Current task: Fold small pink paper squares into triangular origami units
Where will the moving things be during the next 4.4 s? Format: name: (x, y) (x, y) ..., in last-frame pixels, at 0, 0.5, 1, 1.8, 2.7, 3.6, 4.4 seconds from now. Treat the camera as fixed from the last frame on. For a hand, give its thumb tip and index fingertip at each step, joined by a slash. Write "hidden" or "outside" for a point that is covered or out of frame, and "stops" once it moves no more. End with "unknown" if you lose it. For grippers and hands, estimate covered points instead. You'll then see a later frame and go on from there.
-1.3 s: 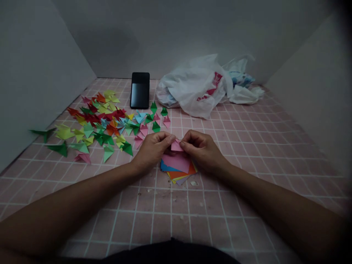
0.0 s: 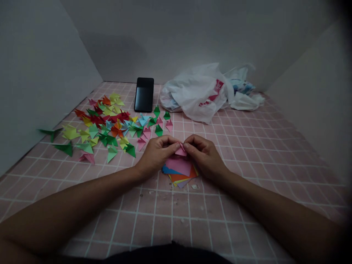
small pink folded paper: (181, 150) (180, 150) (180, 151) (179, 151) (177, 143) (181, 144) (181, 145)
left hand: (184, 145)/(181, 146) (183, 143)/(179, 145) (182, 140)/(178, 146) (185, 144)/(178, 147) (180, 140)/(173, 142) (186, 146)/(181, 144) (183, 146)/(175, 139)
right hand: (183, 145)/(185, 151) (183, 147)/(186, 152) (182, 147)/(186, 152) (182, 148)/(184, 153) (181, 149)/(178, 147) (182, 146)/(187, 147) (184, 144)/(189, 148)

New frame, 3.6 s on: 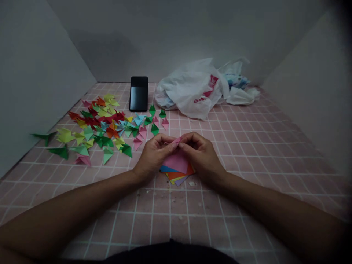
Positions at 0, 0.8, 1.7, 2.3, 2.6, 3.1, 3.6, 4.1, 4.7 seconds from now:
left hand: (181, 143)/(176, 142) (179, 143)/(170, 137) (177, 140)/(173, 143) (177, 137)/(174, 143) (177, 138)/(174, 143) (177, 141)/(172, 143) (176, 139)/(175, 145) (178, 141)/(175, 145) (177, 143)/(171, 145)
right hand: (178, 144)/(182, 145) (180, 142)/(184, 146) (179, 144)/(179, 147) (180, 144)/(179, 146) (180, 145)/(178, 147) (180, 145)/(177, 147) (179, 145)/(181, 148) (180, 146)/(179, 150) (180, 147)/(179, 151)

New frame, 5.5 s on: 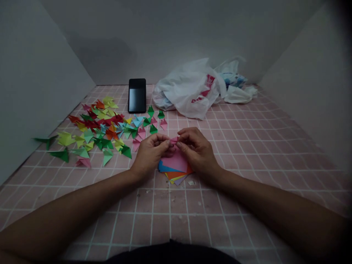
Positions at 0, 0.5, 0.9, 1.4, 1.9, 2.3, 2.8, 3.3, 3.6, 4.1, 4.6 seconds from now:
left hand: (173, 140)/(168, 141) (177, 145)/(171, 146) (182, 147)/(174, 149) (175, 144)/(170, 146) (178, 145)/(170, 146) (178, 143)/(170, 146) (180, 144)/(170, 147) (177, 143)/(170, 146) (177, 144)/(170, 147) stops

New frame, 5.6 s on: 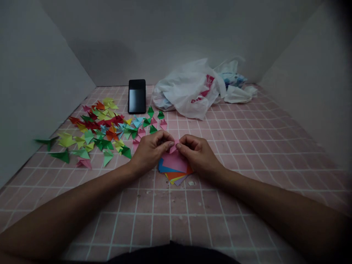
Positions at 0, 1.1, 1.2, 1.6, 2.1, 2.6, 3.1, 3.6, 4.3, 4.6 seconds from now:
small pink folded paper: (174, 147) (175, 147) (175, 147) (174, 149) (172, 151) (173, 151) (175, 147) (178, 143) (177, 139) (177, 139)
left hand: (173, 143)/(173, 145) (172, 143)/(174, 142) (173, 144)/(173, 143) (171, 145)/(171, 147) (171, 146)/(171, 149) (171, 147)/(172, 148) (175, 146)/(169, 138) (179, 150)/(176, 148) (173, 145)/(174, 144) (174, 145)/(174, 143)
right hand: (176, 145)/(180, 151) (177, 144)/(184, 150) (177, 145)/(183, 150) (175, 146)/(177, 152) (174, 148)/(176, 154) (173, 148)/(178, 154) (175, 145)/(182, 151) (178, 141)/(184, 149) (180, 138)/(183, 147) (180, 137)/(180, 136)

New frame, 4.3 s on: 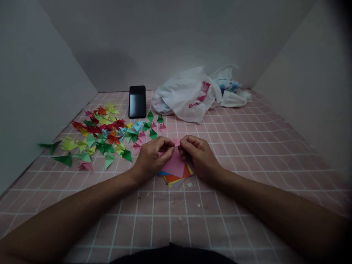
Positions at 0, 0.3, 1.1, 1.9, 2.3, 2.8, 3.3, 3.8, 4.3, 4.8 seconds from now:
small pink folded paper: (176, 142) (176, 142) (173, 142) (173, 143) (173, 145) (174, 148) (173, 147) (174, 153) (171, 153) (171, 152)
left hand: (172, 148)/(173, 147) (173, 147)/(173, 146) (175, 147)/(171, 142) (173, 146)/(170, 140) (175, 145)/(171, 147) (172, 144)/(170, 149) (174, 146)/(171, 147) (174, 147)/(172, 150) (172, 143)/(169, 150) (173, 142)/(169, 152)
right hand: (178, 141)/(182, 149) (178, 141)/(179, 139) (176, 143)/(176, 137) (172, 146)/(175, 145) (174, 143)/(178, 147) (177, 144)/(180, 149) (176, 145)/(180, 151) (175, 148)/(179, 155) (173, 152)/(177, 158) (172, 151)/(178, 157)

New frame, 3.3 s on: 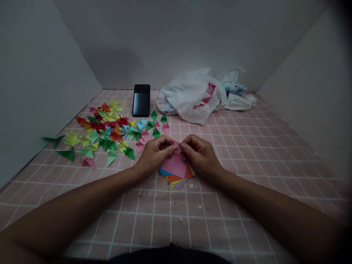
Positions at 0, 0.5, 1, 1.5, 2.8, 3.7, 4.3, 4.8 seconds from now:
left hand: (178, 146)/(174, 147) (178, 147)/(176, 149) (176, 142)/(172, 149) (178, 142)/(172, 151) (179, 143)/(175, 152) (181, 147)/(174, 154) (184, 148)/(175, 152) (188, 153)/(176, 159)
right hand: (180, 145)/(184, 151) (179, 148)/(183, 156) (177, 152)/(180, 158) (176, 151)/(181, 157) (180, 145)/(184, 151) (180, 146)/(181, 155) (182, 141)/(188, 150) (182, 142)/(188, 151)

